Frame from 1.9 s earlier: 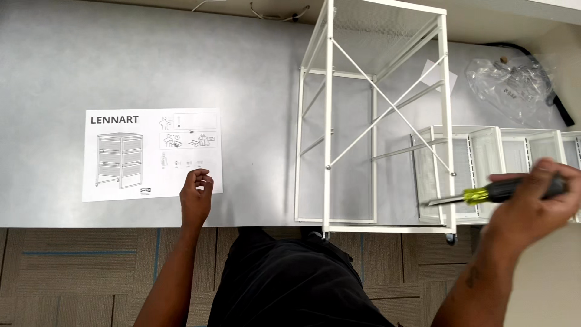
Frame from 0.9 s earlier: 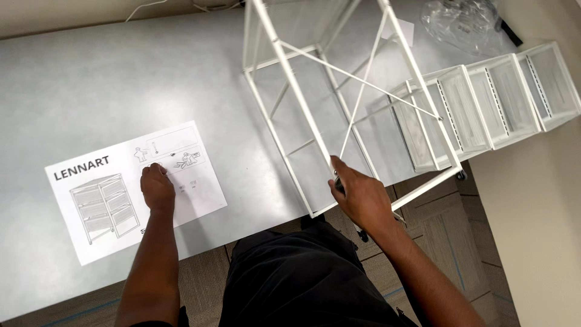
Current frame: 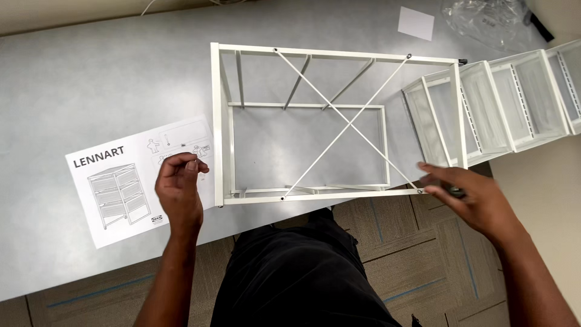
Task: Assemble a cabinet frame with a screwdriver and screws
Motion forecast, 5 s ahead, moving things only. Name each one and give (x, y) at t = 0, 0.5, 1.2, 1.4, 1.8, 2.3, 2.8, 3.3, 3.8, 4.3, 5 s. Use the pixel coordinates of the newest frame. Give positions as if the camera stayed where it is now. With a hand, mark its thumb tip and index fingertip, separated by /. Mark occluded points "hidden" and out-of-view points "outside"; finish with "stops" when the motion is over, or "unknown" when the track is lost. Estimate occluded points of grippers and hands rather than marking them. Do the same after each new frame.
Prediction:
black and yellow screwdriver: (451, 189) (381, 211) (348, 224) (343, 232) (339, 220) (303, 188) (290, 190) (292, 191) (294, 187) (298, 181) (326, 201)
small metal screw: (197, 161) (280, 204) (283, 203) (285, 203) (286, 206) hidden hidden hidden hidden hidden (281, 196)
left hand: (192, 161)/(193, 159) (276, 206)/(278, 199) (281, 207)/(283, 200) (281, 206)/(289, 201) (286, 211)/(289, 204) (280, 194)/(278, 190) (281, 190)/(282, 187) (290, 192)/(285, 170) (284, 179)/(300, 160) (284, 187)/(292, 145) (184, 139)/(181, 127)
right hand: (429, 197)/(421, 166) (495, 230)/(471, 216) (429, 247)/(421, 223) (409, 272)/(404, 242) (397, 224)/(392, 204) (270, 190)/(274, 183) (256, 192)/(256, 186) (292, 195)/(271, 189) (298, 197)/(268, 172) (274, 201)/(273, 155) (332, 207)/(349, 188)

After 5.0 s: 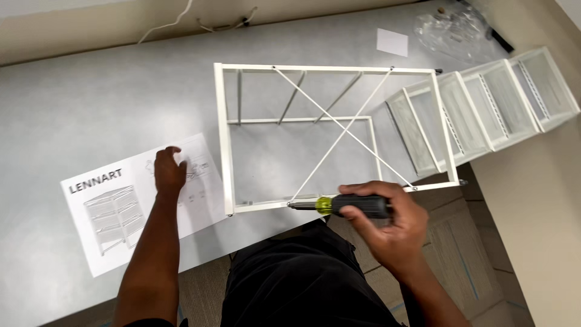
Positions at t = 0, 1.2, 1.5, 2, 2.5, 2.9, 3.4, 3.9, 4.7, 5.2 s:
black and yellow screwdriver: (336, 205) (379, 219) (378, 196) (353, 171) (353, 161) (355, 157) (359, 113) (333, 54) (312, 49) (301, 41)
small metal screw: hidden hidden (166, 165) (266, 151) (278, 144) (284, 146) (290, 112) (270, 70) (267, 73) (267, 74)
left hand: (183, 162)/(179, 149) (186, 185)/(185, 178) (163, 166)/(163, 161) (260, 151)/(258, 152) (275, 145)/(270, 144) (279, 145)/(279, 143) (284, 115)/(282, 104) (269, 77)/(269, 65) (265, 78)/(267, 71) (265, 76)/(268, 71)
right hand: (342, 210)/(356, 192) (383, 221)/(395, 213) (397, 199)/(405, 190) (382, 192)/(402, 176) (378, 179)/(397, 166) (375, 173)/(395, 163) (376, 123)/(392, 112) (345, 52)/(352, 38) (310, 49)/(309, 36) (297, 43)/(287, 19)

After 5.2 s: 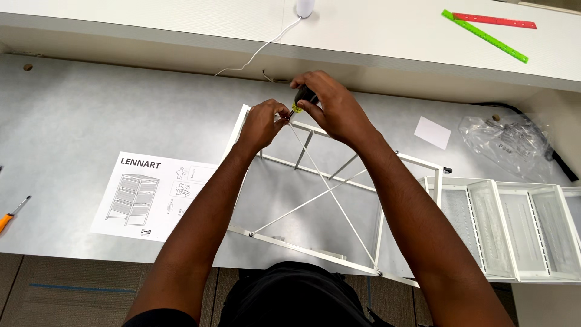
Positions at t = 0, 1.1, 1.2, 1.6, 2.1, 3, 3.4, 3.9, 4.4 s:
black and yellow screwdriver: (301, 101) (299, 86) (297, 85) (293, 85) (293, 90) (298, 91) (302, 85) (304, 86) (295, 86)
left hand: (286, 122)/(289, 118) (301, 99)/(296, 91) (296, 95)/(299, 86) (293, 92)/(297, 79) (284, 84)/(296, 85) (289, 83)/(299, 75) (300, 91)/(301, 81) (301, 93)/(295, 86) (285, 77)/(300, 93)
right hand: (298, 102)/(294, 83) (284, 79)/(300, 78) (289, 82)/(290, 69) (283, 80)/(284, 64) (290, 81)/(282, 66) (294, 81)/(290, 70) (289, 73)/(299, 70) (289, 79)/(305, 75) (299, 77)/(290, 61)

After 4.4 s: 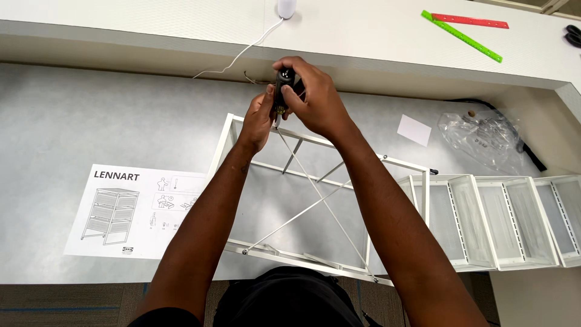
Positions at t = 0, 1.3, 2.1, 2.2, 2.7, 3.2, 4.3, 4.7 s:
black and yellow screwdriver: (282, 96) (295, 96) (413, 120) (419, 123) (424, 129) (421, 135) (421, 131) (425, 132)
left hand: (271, 86)/(286, 102) (290, 101)/(288, 94) (414, 115)/(416, 108) (420, 117)/(421, 111) (424, 125)/(426, 120) (410, 131)/(421, 123) (417, 125)/(428, 124) (422, 126)/(423, 134)
right hand: (287, 88)/(276, 71) (291, 99)/(291, 78) (422, 109)/(424, 91) (427, 112)/(429, 94) (432, 118)/(433, 103) (420, 119)/(424, 108) (433, 127)/(429, 103) (421, 121)/(432, 109)

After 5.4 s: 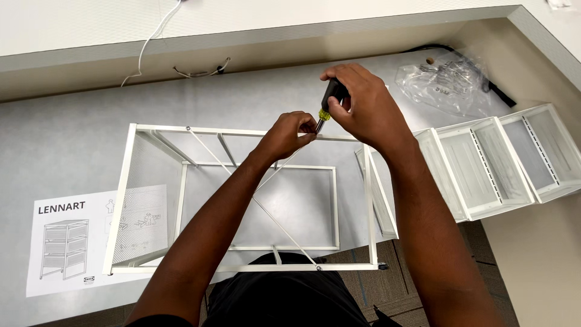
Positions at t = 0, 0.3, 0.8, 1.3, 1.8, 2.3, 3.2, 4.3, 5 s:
black and yellow screwdriver: (329, 104) (328, 102) (327, 107) (332, 109) (335, 101) (339, 100) (338, 97) (366, 237) (350, 248)
left hand: (313, 138)/(316, 132) (313, 138)/(315, 132) (313, 138)/(315, 132) (324, 105)/(337, 106) (334, 105)/(343, 91) (340, 112)/(341, 86) (337, 107)/(343, 90) (355, 260)/(356, 250) (347, 266)/(346, 260)
right hand: (330, 97)/(325, 74) (325, 95)/(323, 70) (321, 107)/(328, 85) (327, 94)/(320, 78) (323, 94)/(324, 73) (324, 93)/(325, 76) (337, 92)/(328, 71) (349, 234)/(354, 216) (337, 243)/(340, 235)

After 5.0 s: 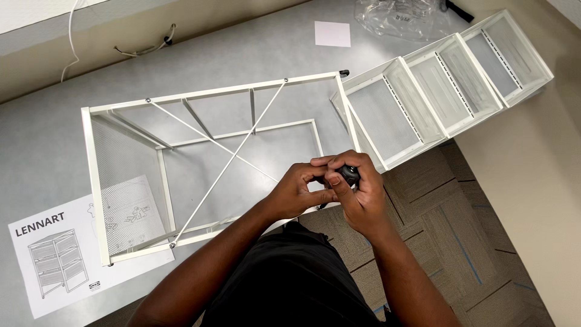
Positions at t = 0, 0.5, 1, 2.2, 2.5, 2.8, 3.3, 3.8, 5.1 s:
black and yellow screwdriver: (343, 177) (352, 176) (343, 196) (355, 197) (350, 201) (350, 199) (356, 197) (354, 205) (347, 199)
left hand: (343, 196)/(341, 191) (349, 192)/(354, 186) (332, 205)/(343, 186) (344, 194)/(360, 187) (339, 186)/(352, 201) (339, 188)/(351, 198) (345, 206)/(359, 178) (347, 222)/(357, 180) (342, 180)/(362, 191)
right hand: (330, 173)/(331, 166) (344, 170)/(343, 160) (335, 211)/(339, 181) (341, 195)/(348, 173) (334, 198)/(348, 170) (334, 196)/(349, 170) (344, 191)/(355, 172) (335, 195)/(349, 172) (346, 212)/(361, 174)

